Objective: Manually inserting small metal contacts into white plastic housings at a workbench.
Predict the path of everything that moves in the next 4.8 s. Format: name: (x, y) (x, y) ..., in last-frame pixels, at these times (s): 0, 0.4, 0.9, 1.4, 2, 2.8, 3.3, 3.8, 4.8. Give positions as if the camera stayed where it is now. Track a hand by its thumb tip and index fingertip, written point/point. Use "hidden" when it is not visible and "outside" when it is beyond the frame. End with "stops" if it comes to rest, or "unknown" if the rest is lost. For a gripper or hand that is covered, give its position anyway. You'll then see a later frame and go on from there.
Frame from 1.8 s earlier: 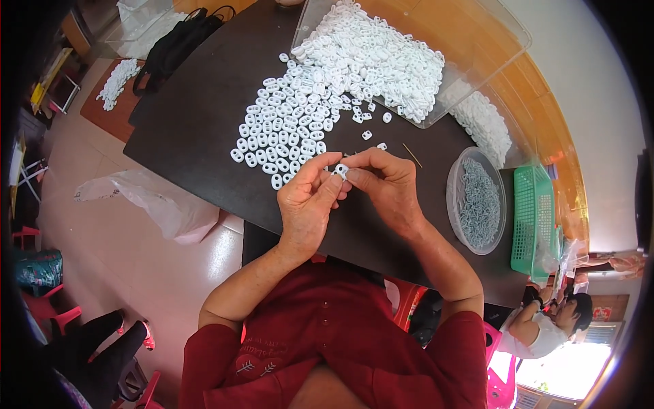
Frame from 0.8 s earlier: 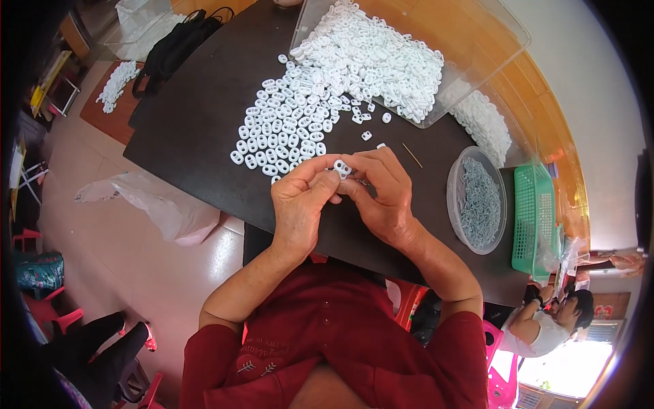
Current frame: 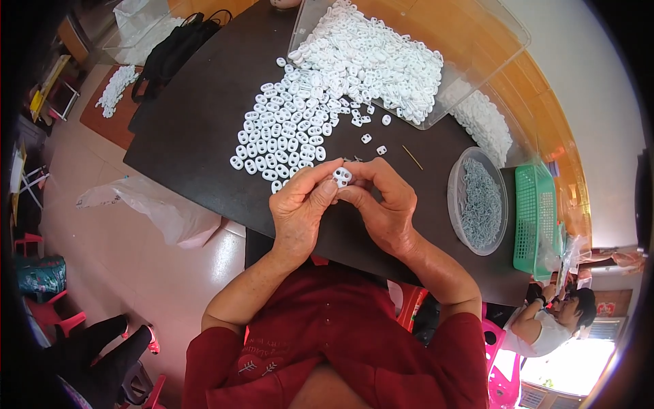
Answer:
white oval plastic housing with insert: (341, 176) (340, 182) (337, 183) (340, 190) (378, 178) hidden hidden hidden hidden
small white plastic insert: (381, 149) (381, 149) (381, 149) (381, 149) (381, 149) (381, 149) (381, 150) (362, 191) (338, 178)
left hand: (334, 183)/(339, 164) (333, 188)/(336, 168) (330, 188)/(335, 169) (334, 190)/(338, 176) (357, 194)/(362, 171) outside (347, 198)/(355, 197) (356, 198)/(356, 186) (334, 181)/(335, 178)
right hand: (344, 190)/(345, 170) (344, 191)/(346, 174) (341, 190)/(344, 172) (342, 196)/(349, 179) (389, 182)/(392, 172) (425, 148)/(425, 138) (382, 152)/(388, 150) (369, 197)/(369, 185) (384, 144)/(382, 138)

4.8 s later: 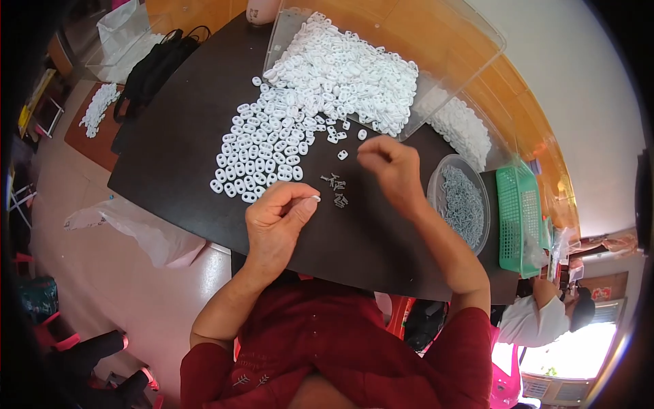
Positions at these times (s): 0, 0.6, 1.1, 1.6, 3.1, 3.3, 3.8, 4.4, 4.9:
small white plastic insert: (316, 198) (306, 194) (304, 205) (309, 210) hidden (304, 212) stops
right hand: (361, 159)/(359, 153) (357, 153)/(353, 146) (353, 178)/(352, 171) (350, 172)/(349, 164) (346, 183)/(350, 183) (353, 183)/(356, 183) stops

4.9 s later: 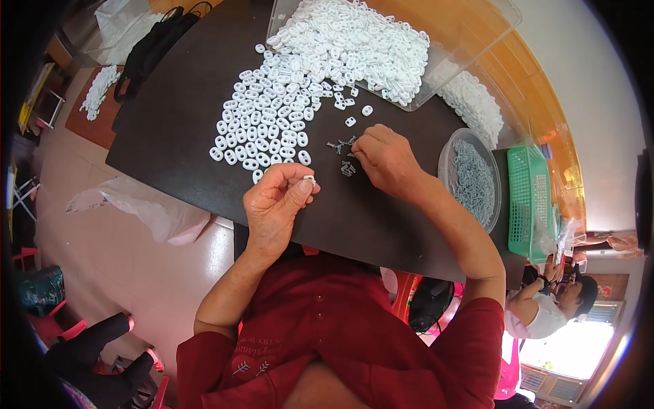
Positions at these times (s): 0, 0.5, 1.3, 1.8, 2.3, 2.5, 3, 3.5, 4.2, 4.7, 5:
white oval plastic housing: (367, 110) (367, 110) (367, 110) (367, 110) (367, 110) (367, 110) (367, 110) (367, 110) (367, 110) (371, 115) (360, 141)
small metal spring: hidden hidden (350, 153) (356, 150) (331, 173) (328, 174) (326, 176) (324, 175) stops
right hand: (361, 152)/(362, 150) (360, 152)/(362, 154) (364, 153)/(364, 150) (367, 150)/(369, 149) (340, 177)/(342, 171) (338, 176)/(337, 171) (333, 179)/(331, 172) (328, 177)/(329, 168) (364, 134)/(360, 126) (373, 114)/(373, 111) (363, 141)/(363, 134)

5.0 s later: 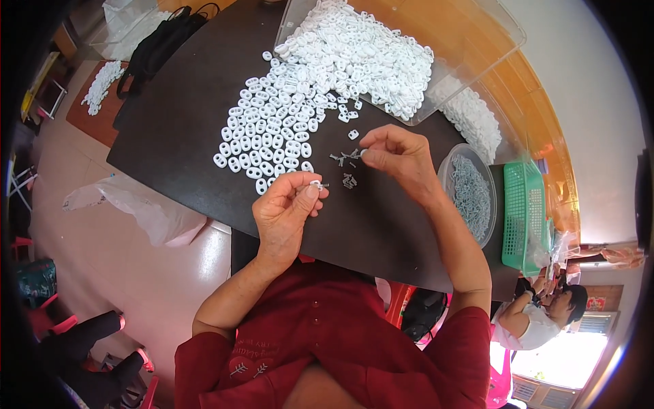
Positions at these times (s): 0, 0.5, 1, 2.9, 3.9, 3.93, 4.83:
white oval plastic housing: (364, 153) (338, 180) (335, 183) (327, 178) stops
right hand: (367, 154)/(367, 147) (343, 184)/(334, 176) (337, 186)/(332, 183) (337, 179)/(329, 170) (332, 190)/(325, 170) stops

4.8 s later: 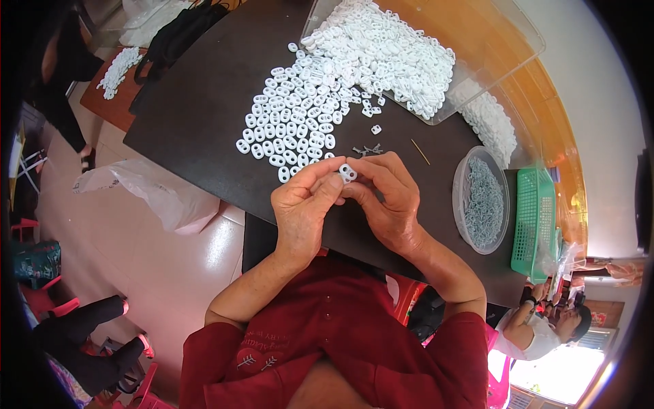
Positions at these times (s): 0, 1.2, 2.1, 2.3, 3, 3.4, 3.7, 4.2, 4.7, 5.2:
small white plastic insert: (343, 178) (349, 180) (351, 181) (351, 182) (348, 186) (347, 183) (346, 184) (344, 185) (344, 188) (344, 192)

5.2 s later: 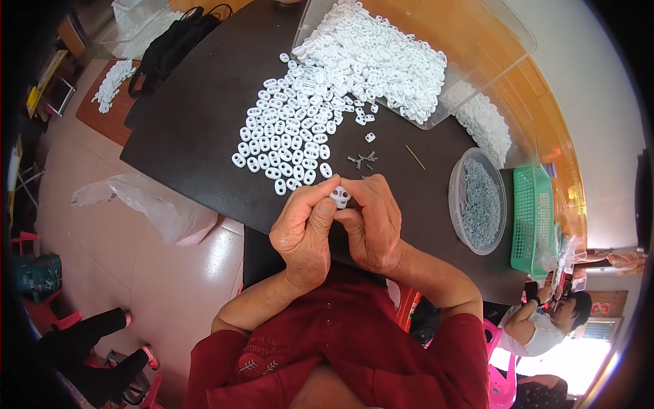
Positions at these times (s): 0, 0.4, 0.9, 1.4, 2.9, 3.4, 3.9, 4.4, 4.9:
white oval plastic housing: (340, 195) (343, 199) (344, 193) (348, 192) (532, 127) hidden hidden hidden hidden
small white plastic insert: (370, 137) (370, 137) (370, 137) (370, 137) (370, 137) (367, 138) (367, 149) (351, 162) (344, 180)
left hand: (330, 199)/(333, 182) (330, 203)/(335, 186) (332, 196)/(338, 183) (331, 200)/(336, 179) (344, 183)/(343, 168) (348, 150)/(351, 141) (349, 155)/(350, 150) (350, 164)/(350, 158) (343, 179)/(343, 177)
right hand: (338, 204)/(346, 185) (340, 203)/(348, 185) (343, 195)/(350, 180) (346, 195)/(355, 177) (539, 121)/(541, 118) (371, 140)/(370, 129) (373, 154)/(379, 149) (384, 158)/(383, 149) (371, 165)/(376, 166)

